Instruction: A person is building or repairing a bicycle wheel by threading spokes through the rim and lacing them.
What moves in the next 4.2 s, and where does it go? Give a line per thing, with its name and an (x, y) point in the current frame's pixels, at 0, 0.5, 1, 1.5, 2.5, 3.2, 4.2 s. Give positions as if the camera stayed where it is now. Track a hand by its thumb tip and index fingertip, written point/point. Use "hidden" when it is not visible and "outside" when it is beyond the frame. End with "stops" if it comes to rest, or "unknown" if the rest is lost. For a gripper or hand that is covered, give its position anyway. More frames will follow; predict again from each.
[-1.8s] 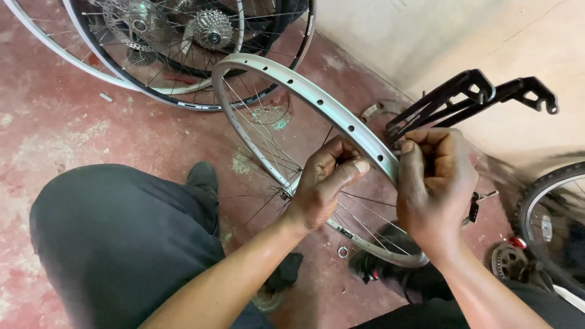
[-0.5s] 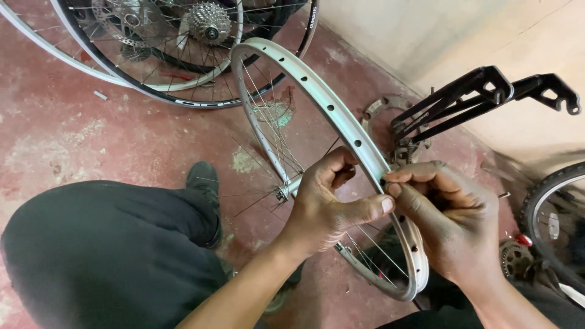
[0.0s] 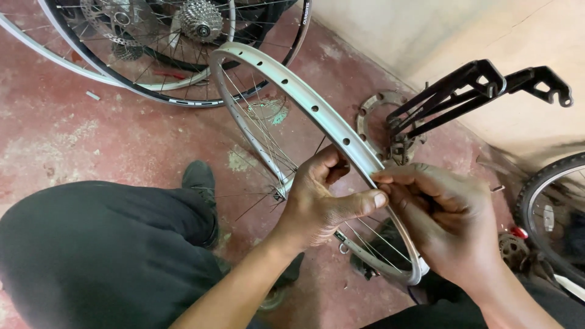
left hand: (375, 204)/(373, 169) (376, 202)/(373, 172) (341, 163)/(347, 160) (342, 164)/(345, 158) (349, 165)/(351, 163) (350, 165)/(353, 161) (351, 159)/(358, 149)
right hand: (391, 194)/(378, 180) (390, 189)/(378, 180) (386, 186)/(377, 173) (392, 180)/(377, 170) (399, 189)/(389, 174) (395, 188)/(391, 178) (375, 206)/(382, 181)

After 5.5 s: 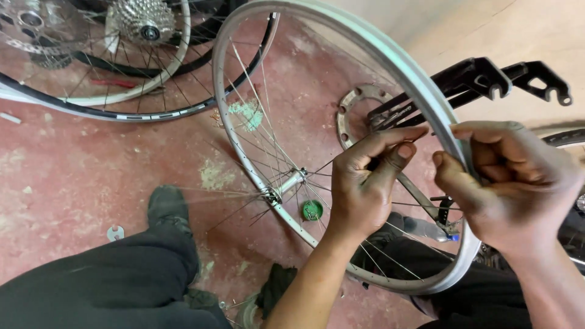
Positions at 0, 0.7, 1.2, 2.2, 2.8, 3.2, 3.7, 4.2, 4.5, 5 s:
left hand: (412, 150)/(423, 131) (415, 150)/(428, 134) (415, 149)/(428, 133) (414, 150)/(425, 132) (417, 152)/(426, 135) (415, 152)/(426, 137) (419, 152)/(428, 135) (418, 152)/(429, 136) (418, 153)/(429, 134) (419, 154)/(430, 140)
right hand: (440, 158)/(456, 137) (448, 155)/(466, 136) (447, 158)/(463, 140) (445, 161)/(464, 141) (447, 161)/(466, 143) (446, 164)/(469, 144) stops

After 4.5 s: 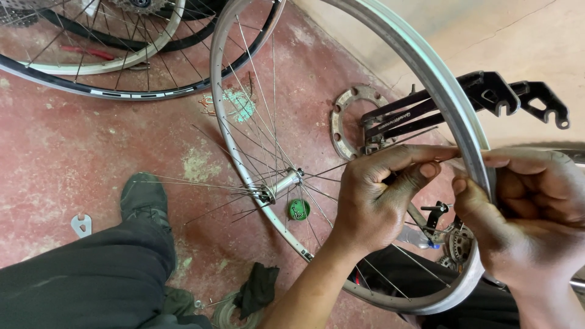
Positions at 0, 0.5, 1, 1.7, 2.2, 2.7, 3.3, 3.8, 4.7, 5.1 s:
silver partly laced bicycle wheel: (343, 154) (343, 153) (342, 155) (348, 164) (357, 170) (358, 175) (358, 178) (370, 182) stops
left hand: (437, 170)/(452, 151) (439, 171)/(452, 158) (441, 172)/(448, 163) (440, 184)/(443, 170) (431, 188)/(431, 187) (431, 192)/(431, 196) (414, 189)/(429, 190) (435, 192)/(437, 192) (433, 198)/(434, 184) (429, 195)/(435, 186)
right hand: (464, 180)/(489, 168) (463, 180)/(490, 166) (455, 185)/(472, 177) (446, 201)/(469, 179) (440, 207)/(464, 186) (433, 222)/(474, 211) (433, 224)/(475, 213) (438, 223)/(479, 219) (438, 217)/(452, 190) (442, 215)/(457, 186)

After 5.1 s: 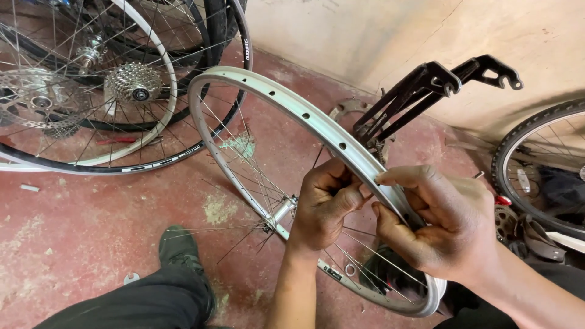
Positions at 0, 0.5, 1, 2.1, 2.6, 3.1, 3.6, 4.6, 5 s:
left hand: (366, 191)/(370, 181) (369, 189)/(368, 184) (363, 186)/(370, 191) (367, 188)/(374, 196) (366, 190)/(376, 179) (365, 193)/(373, 177) (364, 191)/(375, 186) (364, 193)/(374, 180) (369, 191)/(378, 197)
right hand: (379, 206)/(380, 178) (382, 203)/(384, 180) (383, 219)/(400, 172) (380, 226)/(387, 177) (383, 219)/(391, 172) (382, 206)/(409, 168) (382, 207)/(399, 179) (386, 214)/(400, 184) (385, 218)/(402, 187)

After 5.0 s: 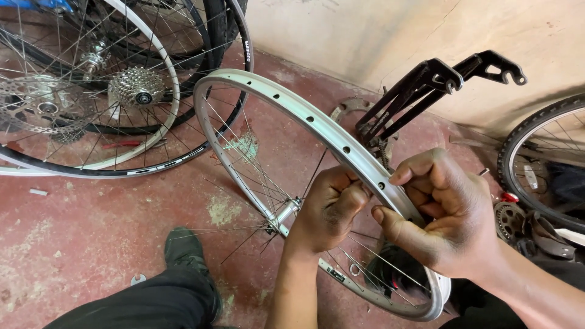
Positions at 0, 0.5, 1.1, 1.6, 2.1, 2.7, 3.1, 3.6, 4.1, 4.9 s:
silver partly laced bicycle wheel: (316, 194) (317, 193) (319, 194) (321, 195) (321, 193) (321, 193) (322, 193) (322, 195) (324, 193) (329, 194)
left hand: (366, 192)/(375, 197) (361, 194)/(375, 188) (368, 188)/(379, 190) (367, 193)/(379, 192) (367, 192)/(375, 188) (373, 190)/(378, 183) (365, 189)/(371, 180) (366, 183)/(377, 189) (367, 186)/(377, 189) (374, 177)/(392, 174)

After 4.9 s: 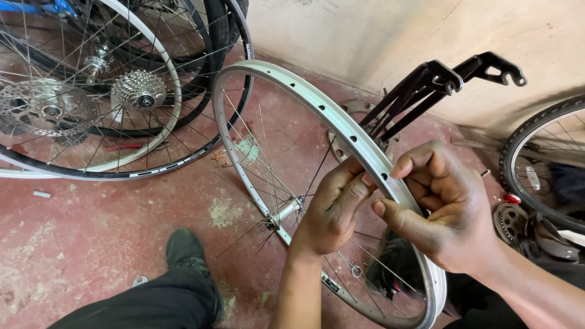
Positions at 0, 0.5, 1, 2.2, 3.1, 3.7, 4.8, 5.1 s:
silver partly laced bicycle wheel: (326, 196) (353, 202) (375, 240) (344, 223) (329, 206) (330, 209) (336, 220) (342, 224)
left hand: (371, 179)/(389, 176) (356, 140)/(354, 126) (359, 144)/(374, 145) (349, 161)/(362, 152) (354, 190)/(371, 186) (364, 201)/(384, 193) (359, 204)/(378, 192) (363, 210)/(386, 199)
right hand: (383, 211)/(400, 180) (393, 196)/(400, 160) (389, 227)/(392, 203) (371, 293)/(355, 247) (358, 305)/(348, 265) (358, 297)/(352, 268) (395, 179)/(379, 171) (389, 181)/(368, 185)

